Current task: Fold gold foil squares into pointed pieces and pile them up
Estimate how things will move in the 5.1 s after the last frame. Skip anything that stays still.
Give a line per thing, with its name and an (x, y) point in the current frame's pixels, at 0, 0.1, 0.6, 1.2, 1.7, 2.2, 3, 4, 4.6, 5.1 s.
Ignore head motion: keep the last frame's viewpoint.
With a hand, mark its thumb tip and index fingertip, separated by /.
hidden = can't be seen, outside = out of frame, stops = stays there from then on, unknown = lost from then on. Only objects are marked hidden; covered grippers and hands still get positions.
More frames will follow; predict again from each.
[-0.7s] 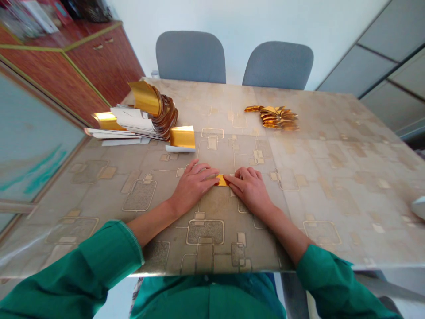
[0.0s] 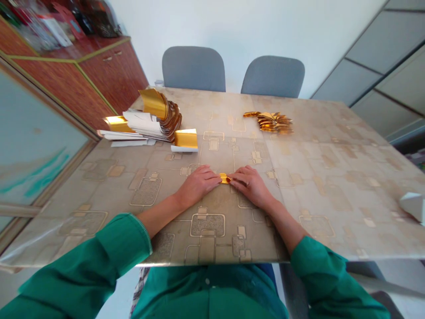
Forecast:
folded gold foil piece: (224, 178) (225, 178) (223, 177) (222, 180) (222, 180) (226, 182) (227, 182) (228, 189) stops
left hand: (220, 183)/(222, 182) (219, 183)/(221, 182) (219, 180)/(219, 182) (219, 183)/(217, 184) (220, 184)/(219, 185) (220, 181)/(221, 185) (221, 186)/(225, 183) (216, 199)/(226, 196) (214, 199)/(220, 197) (215, 194)/(227, 191)
right hand: (230, 180)/(226, 178) (228, 183)/(226, 180) (228, 180)/(230, 185) (229, 182)/(228, 186) (223, 183)/(225, 187) (234, 177)/(231, 176) (232, 184)/(229, 184) (233, 191)/(237, 196) (236, 191)/(235, 190) (234, 194)/(232, 189)

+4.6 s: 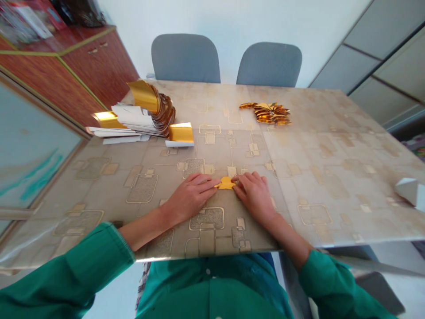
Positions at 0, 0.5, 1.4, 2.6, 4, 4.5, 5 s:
folded gold foil piece: (226, 183) (227, 183) (227, 186) (225, 170) (220, 168) (222, 171) (220, 172)
left hand: (212, 192)/(219, 190) (213, 188)/(226, 184) (215, 196)/(223, 189) (218, 165)/(220, 167) (225, 168)/(217, 174) (223, 172)/(217, 166) (220, 172)/(218, 166)
right hand: (235, 184)/(233, 183) (233, 187)/(230, 182) (238, 191)/(233, 187) (229, 172)/(228, 174) (220, 173)/(221, 169) (225, 173)/(224, 170) (224, 180)/(220, 168)

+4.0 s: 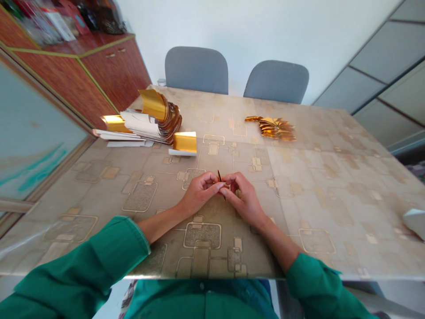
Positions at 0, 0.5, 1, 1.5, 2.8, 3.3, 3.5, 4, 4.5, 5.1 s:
left hand: (226, 184)/(218, 188) (224, 187)/(218, 179) (221, 186)/(219, 180) (220, 182)/(220, 181) (221, 187)/(218, 184) (220, 184)/(216, 182) (220, 185)/(216, 182) (221, 184)/(218, 182) (219, 184)/(215, 181) (222, 186)/(218, 181)
right hand: (221, 188)/(222, 184) (226, 188)/(225, 184) (224, 194)/(221, 181) (226, 190)/(222, 184) (233, 186)/(230, 183) (232, 185)/(229, 183) (232, 186)/(229, 183) (231, 185)/(229, 182) (232, 188)/(231, 179) (233, 185)/(230, 183)

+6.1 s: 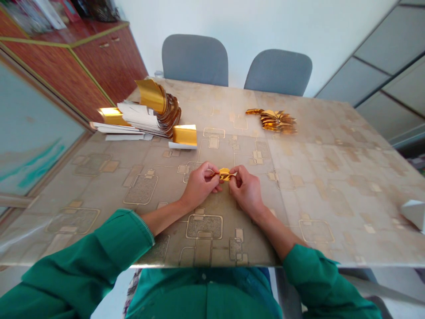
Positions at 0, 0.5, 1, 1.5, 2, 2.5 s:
folded gold foil piece: (224, 175) (228, 168) (246, 156) (277, 138) (272, 130) (272, 127)
left hand: (222, 177)/(218, 174) (225, 178)/(223, 172) (222, 176)/(222, 170) (223, 176)/(224, 176) stops
right hand: (233, 179)/(230, 176) (238, 170)/(236, 170) (255, 159)/(256, 160) (284, 140)/(284, 141) (278, 134)/(278, 133) (278, 131)/(279, 131)

